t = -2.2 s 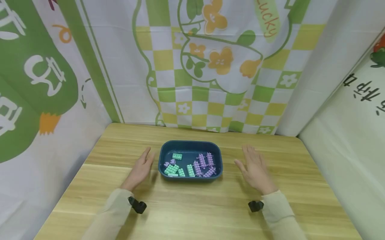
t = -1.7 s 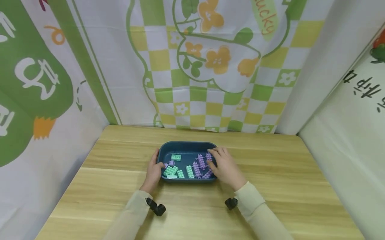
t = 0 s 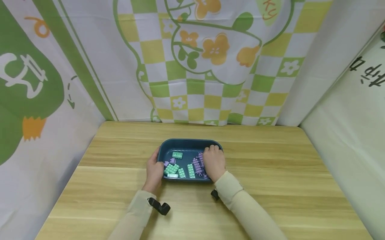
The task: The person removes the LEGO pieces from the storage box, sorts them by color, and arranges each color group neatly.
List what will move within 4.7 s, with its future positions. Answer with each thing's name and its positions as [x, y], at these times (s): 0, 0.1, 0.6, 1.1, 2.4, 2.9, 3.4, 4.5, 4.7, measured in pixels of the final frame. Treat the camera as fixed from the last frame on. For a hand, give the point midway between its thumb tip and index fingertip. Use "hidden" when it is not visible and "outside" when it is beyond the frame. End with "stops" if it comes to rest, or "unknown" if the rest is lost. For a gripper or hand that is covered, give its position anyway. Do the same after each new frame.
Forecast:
long purple LEGO piece: hidden hidden [207, 149] [240, 160] [236, 166] stops
long purple LEGO piece: [201, 160] [201, 160] [201, 160] [201, 160] [201, 160] [201, 160] [201, 154] [207, 144] [224, 144]
right hand: [211, 153] [211, 154] [211, 147] [240, 157] [236, 160] [207, 150] [203, 155] [210, 144] [225, 143]

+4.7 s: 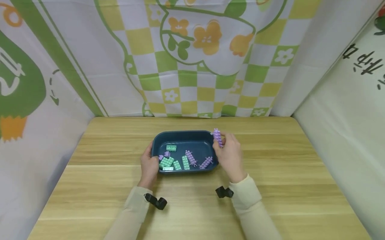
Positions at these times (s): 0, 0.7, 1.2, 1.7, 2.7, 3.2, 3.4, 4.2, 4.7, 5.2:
long purple LEGO piece: [218, 138] [243, 158] [241, 160] stops
long purple LEGO piece: [191, 158] [191, 158] [191, 158] [191, 158] [191, 158] [190, 155] [191, 154] [202, 141] [250, 148] [254, 159]
right hand: [219, 137] [245, 156] [243, 159] [243, 159] [195, 153] [194, 155] [196, 158] [206, 143] [251, 150] [255, 160]

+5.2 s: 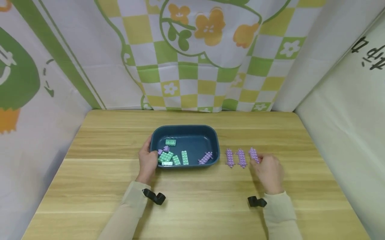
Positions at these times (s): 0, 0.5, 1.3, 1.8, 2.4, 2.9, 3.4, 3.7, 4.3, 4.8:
long purple LEGO piece: [206, 157] [206, 157] [206, 157] [206, 157] [201, 159] [205, 142] [257, 143] [266, 149] [264, 156] [263, 157]
right hand: [256, 157] [254, 160] [241, 146] [207, 152] [207, 155] [208, 145] [257, 146] [267, 152] [264, 158] [264, 158]

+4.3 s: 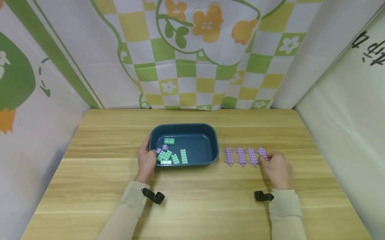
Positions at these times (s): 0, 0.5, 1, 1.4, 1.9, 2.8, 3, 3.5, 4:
small square purple LEGO piece: [165, 147] [165, 147] [165, 147] [165, 147] [165, 147] [166, 148] [168, 146] [218, 148] [234, 171]
right hand: [264, 156] [263, 157] [262, 151] [216, 141] [182, 144] [169, 147] [173, 146] [219, 146] [235, 173]

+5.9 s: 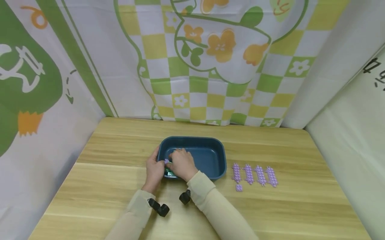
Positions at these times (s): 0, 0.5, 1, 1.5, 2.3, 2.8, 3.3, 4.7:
small square purple LEGO piece: [167, 161] [172, 156] [178, 151] [239, 170] [253, 187] stops
right hand: [170, 161] [168, 162] [179, 149] [240, 170] [254, 185] [253, 186] [248, 175] [198, 163]

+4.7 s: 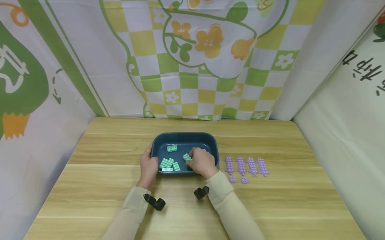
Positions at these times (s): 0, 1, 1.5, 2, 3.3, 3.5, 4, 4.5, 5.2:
long mint green LEGO brick: [188, 158] [204, 181] [206, 181] [207, 182] hidden hidden hidden [206, 181] [206, 181]
short mint green LEGO brick: [176, 167] [176, 167] [176, 167] [176, 167] [177, 164] [177, 167] [182, 161] [186, 155] [221, 181]
right hand: [190, 158] [208, 181] [210, 180] [210, 181] [180, 164] [178, 166] [182, 159] [188, 155] [223, 181]

